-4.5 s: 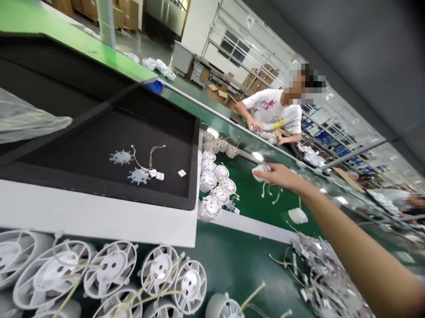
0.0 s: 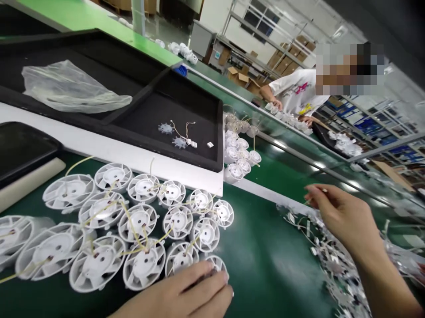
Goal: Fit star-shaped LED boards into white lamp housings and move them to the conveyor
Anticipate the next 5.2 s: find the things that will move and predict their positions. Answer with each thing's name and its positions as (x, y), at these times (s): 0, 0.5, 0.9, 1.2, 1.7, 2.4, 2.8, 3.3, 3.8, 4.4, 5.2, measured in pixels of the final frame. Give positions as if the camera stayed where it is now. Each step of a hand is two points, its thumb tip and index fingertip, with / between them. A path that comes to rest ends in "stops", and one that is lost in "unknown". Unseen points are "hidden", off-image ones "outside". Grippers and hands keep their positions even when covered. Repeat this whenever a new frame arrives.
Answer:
white lamp housing: hidden (219, 286) (219, 286) (219, 286) (222, 287) outside (238, 288) (238, 300) (242, 291) (248, 279) (234, 270)
star-shaped LED board: hidden (275, 272) (220, 245) (224, 246) (247, 230) outside (261, 281) (251, 279) (243, 283) (238, 298) (233, 262)
right hand: (308, 187)/(304, 192) (344, 237)/(312, 235) (287, 237)/(305, 222) (235, 251)/(218, 239) (256, 232)/(251, 241) outside (263, 285)/(274, 292) (260, 289)/(262, 286) (251, 315)/(251, 290) (243, 311)/outside (233, 264)/(258, 277)

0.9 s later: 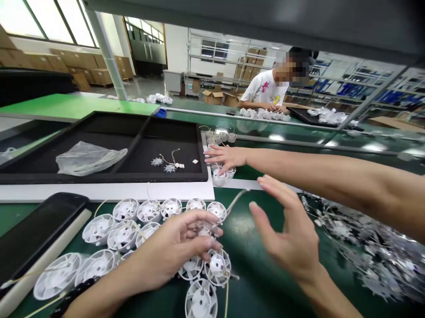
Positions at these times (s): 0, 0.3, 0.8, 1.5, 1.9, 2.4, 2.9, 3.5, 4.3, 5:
white lamp housing: (218, 267) (218, 267) (222, 267) (229, 290) (237, 266) (239, 274) (235, 263) (231, 248) stops
star-shaped LED board: (207, 231) (210, 230) (229, 216) (243, 295) (253, 253) (244, 254) (229, 252) (227, 264) (229, 247) (229, 248)
left hand: (212, 238)/(221, 224) (207, 241)/(222, 220) (223, 281)/(217, 278) (230, 287)/(230, 275) (229, 280)/(234, 271) (231, 298)/(232, 286) (232, 269)/(229, 227) (226, 262)/(231, 259) (225, 266)/(217, 273) (225, 266)/(218, 269)
right hand: (248, 208)/(244, 191) (218, 232)/(203, 227) (234, 215)/(236, 224) (239, 285)/(257, 295) (253, 255)/(267, 260) (248, 257)/(257, 259) (235, 270)/(238, 258) (231, 271)/(235, 284) (228, 247)/(255, 254) (230, 243)/(255, 251)

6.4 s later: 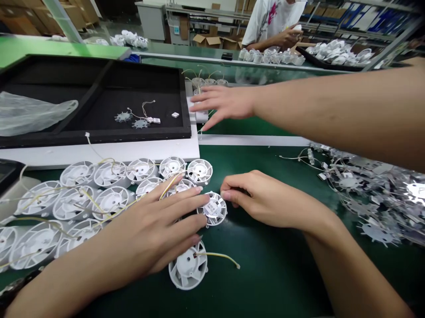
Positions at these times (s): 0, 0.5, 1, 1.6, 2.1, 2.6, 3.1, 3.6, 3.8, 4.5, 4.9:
white lamp housing: (213, 209) (212, 207) (215, 205) (217, 205) (218, 204) (216, 205) (199, 224) (188, 226) (195, 216) (259, 170) (259, 170)
star-shaped LED board: (213, 207) (212, 204) (216, 202) (217, 203) (218, 200) (215, 203) (192, 213) (184, 212) (190, 212) (262, 165) (262, 165)
left hand: (200, 229)/(202, 224) (195, 226)/(217, 216) (199, 229)/(212, 216) (199, 230)/(215, 210) (201, 231)/(216, 209) (197, 226)/(212, 202) (203, 236)/(213, 193) (198, 233)/(216, 204) (200, 232)/(217, 204) (196, 268)/(211, 264) (204, 289)/(212, 267)
right hand: (222, 192)/(239, 205) (226, 192)/(223, 206) (231, 204)/(246, 219) (230, 205)/(244, 216) (234, 201)/(245, 214) (229, 206)/(234, 214) (213, 204)/(222, 221) (227, 205)/(220, 219) (231, 198)/(223, 210) (294, 155)/(285, 155) (305, 134)/(303, 139)

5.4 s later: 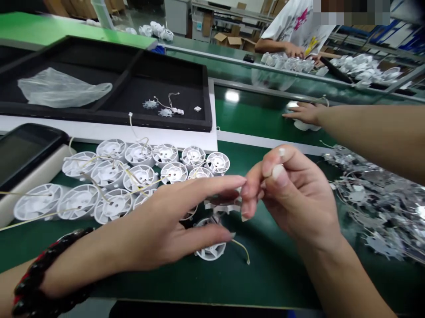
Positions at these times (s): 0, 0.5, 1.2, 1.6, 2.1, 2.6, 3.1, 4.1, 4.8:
white lamp housing: (211, 241) (211, 241) (211, 241) (211, 241) (211, 241) (211, 244) (219, 216) stops
star-shaped LED board: (224, 201) (217, 190) (229, 185) (226, 198) (223, 207) (260, 202) (226, 214) (221, 215) (220, 214)
left hand: (232, 230)/(252, 184) (225, 195)/(226, 193) (226, 187)/(231, 194) (228, 202)/(237, 183) (229, 207)/(230, 194) (221, 253)/(212, 230) (231, 235)/(228, 196) (224, 231)/(220, 206) (225, 228)/(227, 210)
right hand: (266, 162)/(269, 175) (251, 151)/(260, 162) (240, 179)/(226, 172) (231, 192)/(226, 210) (225, 218)/(234, 221) (252, 207)/(262, 214) (225, 210)/(245, 225) (220, 212)/(247, 224) (238, 217)/(256, 236)

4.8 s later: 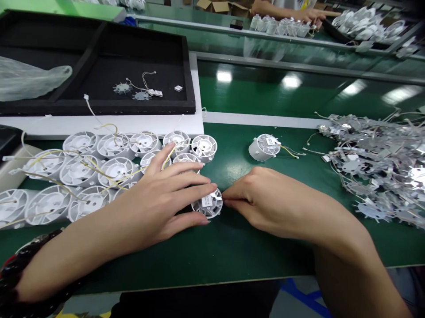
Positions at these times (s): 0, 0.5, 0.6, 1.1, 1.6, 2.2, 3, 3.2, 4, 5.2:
white lamp housing: (207, 201) (208, 202) (208, 202) (254, 161) stops
white lamp housing: (203, 148) (203, 148) (203, 148) (203, 148) (214, 158) (208, 195) (215, 197) (215, 198) (212, 202) (212, 202)
star-shaped LED board: (208, 200) (209, 200) (208, 200) (256, 158) stops
star-shaped LED board: hidden hidden hidden hidden hidden hidden hidden hidden (328, 122) (201, 185)
left hand: (212, 214)/(215, 195) (213, 216)/(213, 194) (213, 215)/(213, 195) (196, 181)/(195, 175) (186, 171)/(184, 175) (201, 195)/(211, 180) (201, 209)/(212, 192) (199, 209)/(212, 192) (205, 214)/(221, 176) (206, 196)/(215, 169)
right hand: (228, 200)/(247, 217) (226, 196)/(237, 211) (224, 197)/(237, 211) (267, 141)/(264, 151) (222, 161)/(207, 154) (217, 192)/(218, 204) (284, 129)/(281, 141) (319, 143)/(314, 146) (277, 132)/(284, 142) (219, 183)/(223, 201)

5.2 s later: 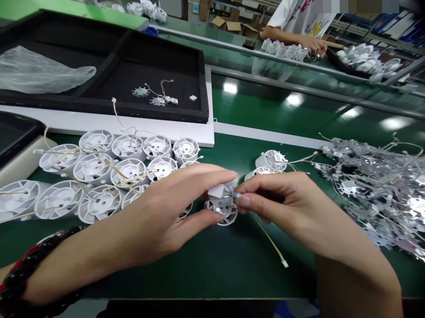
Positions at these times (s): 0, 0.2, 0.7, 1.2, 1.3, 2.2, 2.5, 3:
white lamp housing: (222, 212) (222, 212) (226, 214) (227, 213) (227, 213) (232, 172) (252, 152) (252, 152)
white lamp housing: (190, 166) (190, 166) (190, 166) (190, 166) (190, 166) (190, 166) (194, 175) (220, 216)
star-shaped LED board: (222, 196) (225, 199) (228, 209) (228, 210) (228, 209) (232, 167) (254, 149) (254, 149)
left hand: (223, 207)/(231, 181) (223, 206)/(236, 185) (232, 219)/(235, 193) (233, 218)/(230, 196) (233, 219)/(230, 197) (219, 242)/(236, 245) (203, 189)/(187, 195) (206, 217)/(209, 223)
right hand: (232, 195)/(234, 213) (231, 201)/(236, 216) (223, 205)/(252, 224) (223, 198)/(247, 219) (224, 200)/(249, 220) (253, 176)/(252, 189) (262, 156)/(266, 175) (226, 186)/(217, 182)

